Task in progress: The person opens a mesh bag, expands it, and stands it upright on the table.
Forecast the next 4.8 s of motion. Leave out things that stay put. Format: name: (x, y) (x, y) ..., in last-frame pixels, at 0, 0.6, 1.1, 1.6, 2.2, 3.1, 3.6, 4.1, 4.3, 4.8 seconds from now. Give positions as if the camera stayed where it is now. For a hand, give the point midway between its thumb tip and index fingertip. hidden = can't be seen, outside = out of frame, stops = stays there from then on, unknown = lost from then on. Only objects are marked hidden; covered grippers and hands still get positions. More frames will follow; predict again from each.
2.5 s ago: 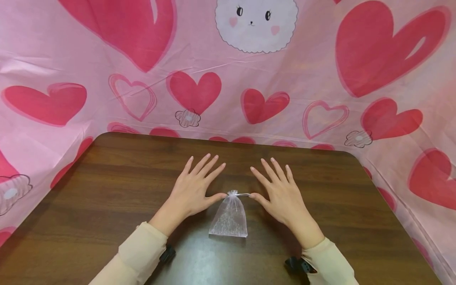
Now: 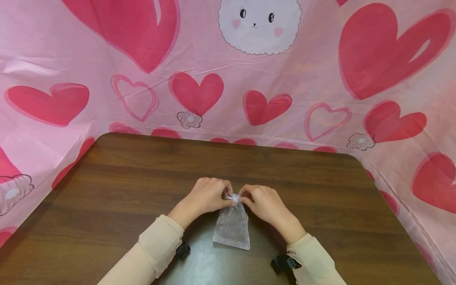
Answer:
sheer white mesh drawstring bag: (232, 224) (237, 224) (237, 216) (240, 214) (235, 214) (233, 210) (235, 207) (237, 207) stops
left hand: (232, 203) (237, 200) (236, 196) (235, 197) (233, 195) (228, 191) (225, 189) stops
right hand: (239, 200) (244, 199) (246, 197) (245, 198) (246, 197) (251, 194) (255, 193) (258, 192) stops

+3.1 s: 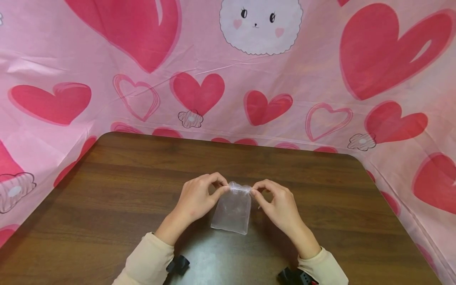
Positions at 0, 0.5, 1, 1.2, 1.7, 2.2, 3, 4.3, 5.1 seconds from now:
sheer white mesh drawstring bag: (234, 209) (236, 207) (237, 207) (238, 208) (238, 211) (233, 211) (232, 201) (239, 192) (244, 187)
right hand: (252, 194) (255, 192) (258, 192) (259, 192) (259, 194) (258, 195) (258, 192) (256, 192) (260, 185)

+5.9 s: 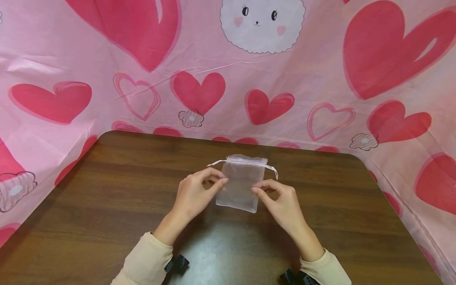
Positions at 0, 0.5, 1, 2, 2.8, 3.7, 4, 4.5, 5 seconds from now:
sheer white mesh drawstring bag: (241, 184) (248, 176) (246, 176) (247, 169) (246, 179) (238, 185) (241, 191) (244, 203) (240, 208)
left hand: (226, 181) (230, 186) (226, 183) (226, 177) (230, 188) (224, 183) (228, 187) (235, 191) (238, 202)
right hand: (254, 191) (259, 186) (258, 186) (255, 186) (256, 187) (267, 178) (258, 183) (252, 193) (245, 199)

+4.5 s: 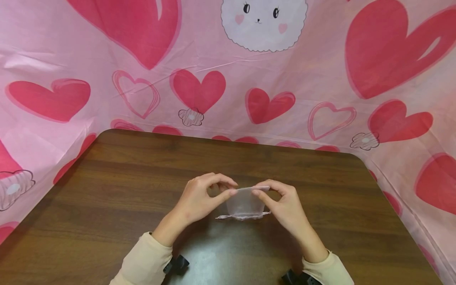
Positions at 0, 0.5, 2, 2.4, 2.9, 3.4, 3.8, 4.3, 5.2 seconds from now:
left hand: (236, 192) (239, 202) (244, 199) (242, 199) (242, 202) (240, 199) (239, 194) (238, 196) (239, 190)
right hand: (253, 193) (246, 200) (251, 194) (248, 198) (249, 198) (250, 196) (252, 191) (247, 194) (248, 197)

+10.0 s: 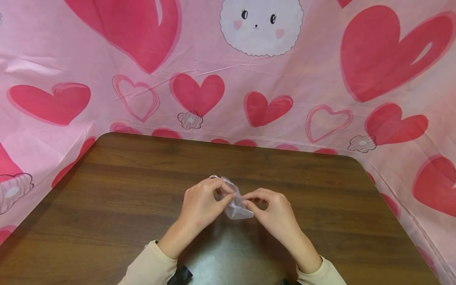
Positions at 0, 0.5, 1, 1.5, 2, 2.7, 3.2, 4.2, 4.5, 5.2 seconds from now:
sheer white mesh drawstring bag: (236, 202) (239, 204) (238, 206) (233, 196) (238, 194) (238, 212) (238, 208) (242, 205) (240, 211) (236, 210)
left hand: (234, 197) (239, 203) (233, 198) (227, 187) (230, 186) (239, 198) (236, 196) (240, 197) (244, 202) (238, 197)
right hand: (243, 203) (246, 202) (246, 197) (245, 196) (253, 193) (247, 197) (246, 198) (253, 199) (250, 202) (243, 201)

